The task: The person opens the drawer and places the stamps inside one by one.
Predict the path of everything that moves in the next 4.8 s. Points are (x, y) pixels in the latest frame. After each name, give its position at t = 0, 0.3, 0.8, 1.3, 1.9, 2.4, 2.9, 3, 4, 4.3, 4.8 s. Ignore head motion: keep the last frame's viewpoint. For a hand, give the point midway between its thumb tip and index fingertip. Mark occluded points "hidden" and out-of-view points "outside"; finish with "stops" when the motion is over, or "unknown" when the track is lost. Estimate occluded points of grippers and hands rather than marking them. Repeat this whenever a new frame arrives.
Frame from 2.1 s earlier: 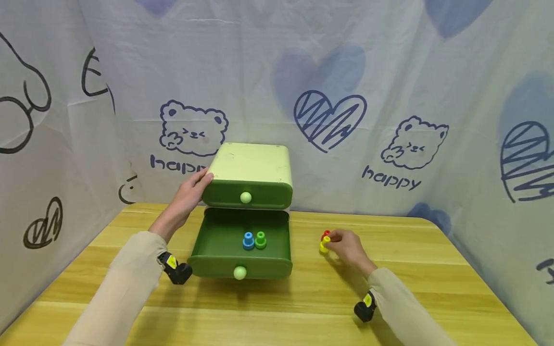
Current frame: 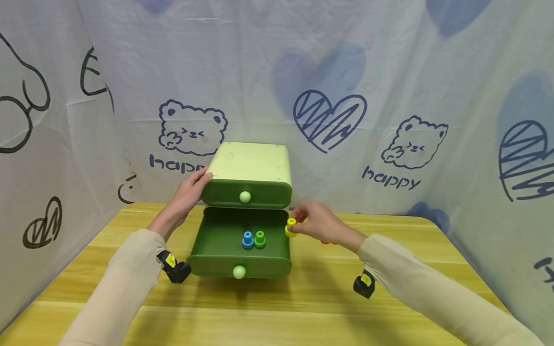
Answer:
yellow stamp: (291, 228) (284, 230) (271, 237) (262, 244) (258, 246) stops
right hand: (288, 224) (282, 226) (270, 234) (262, 239) (258, 241) (258, 239) (254, 230) (253, 231) (244, 267) (240, 272) (239, 275)

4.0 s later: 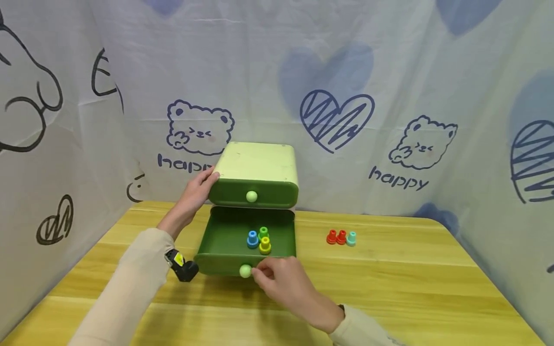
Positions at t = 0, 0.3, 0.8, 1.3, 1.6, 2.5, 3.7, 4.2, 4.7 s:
yellow stamp: (265, 246) (265, 246) (265, 246) (266, 231) (267, 224) hidden hidden hidden hidden
green drawer with round knob: (248, 248) (248, 248) (248, 247) (249, 238) (250, 231) (252, 222) stops
right hand: (251, 267) (247, 271) (246, 274) (248, 255) (250, 246) (251, 227) (257, 240) (253, 245) (250, 248)

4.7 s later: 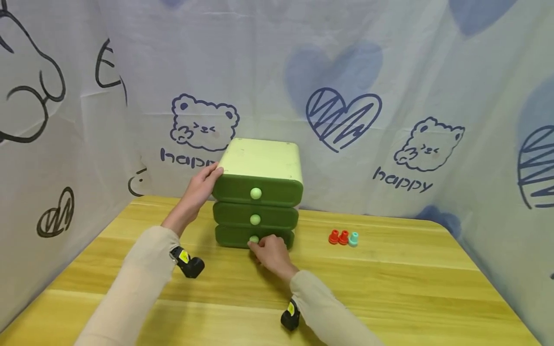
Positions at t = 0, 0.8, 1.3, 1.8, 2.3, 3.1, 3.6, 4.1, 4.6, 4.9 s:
green drawer with round knob: (255, 236) (254, 240) (253, 244) (253, 244) (253, 251) (250, 263) (251, 270) stops
right hand: (252, 246) (253, 248) (253, 253) (253, 254) (252, 262) (245, 286) (248, 299) (252, 306) (307, 245) (343, 228)

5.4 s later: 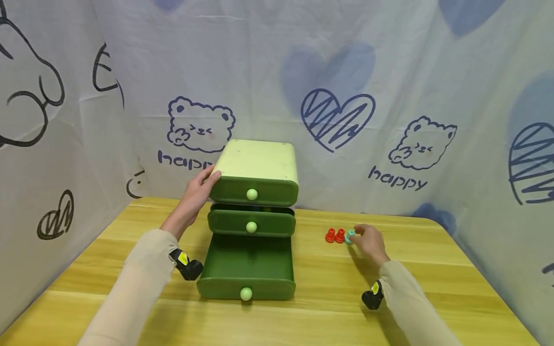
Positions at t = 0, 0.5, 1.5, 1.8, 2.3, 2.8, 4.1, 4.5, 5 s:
light teal stamp: (350, 237) (349, 237) (327, 230) (305, 240) (274, 251) (262, 254) (255, 259) stops
right hand: (347, 230) (344, 230) (322, 224) (300, 234) (270, 243) (258, 248) (253, 252) stops

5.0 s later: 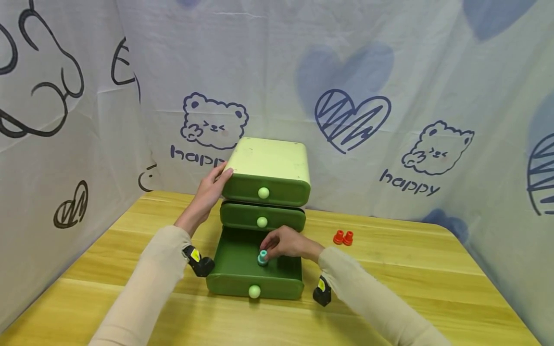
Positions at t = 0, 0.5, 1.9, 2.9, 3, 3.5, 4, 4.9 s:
red stamp: (348, 238) (348, 238) (348, 238) (354, 234) (355, 230) (332, 224) (305, 229) (288, 237)
right hand: (263, 250) (273, 245) (346, 225) (349, 227) (349, 224) (326, 217) (301, 224) (284, 230)

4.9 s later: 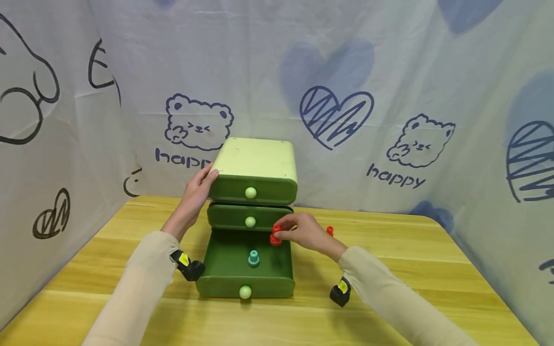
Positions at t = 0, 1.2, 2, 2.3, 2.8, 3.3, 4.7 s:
red stamp: (276, 235) (268, 255) (259, 260) stops
right hand: (272, 229) (264, 249) (258, 255) (257, 255) (258, 254) (263, 250) (328, 221)

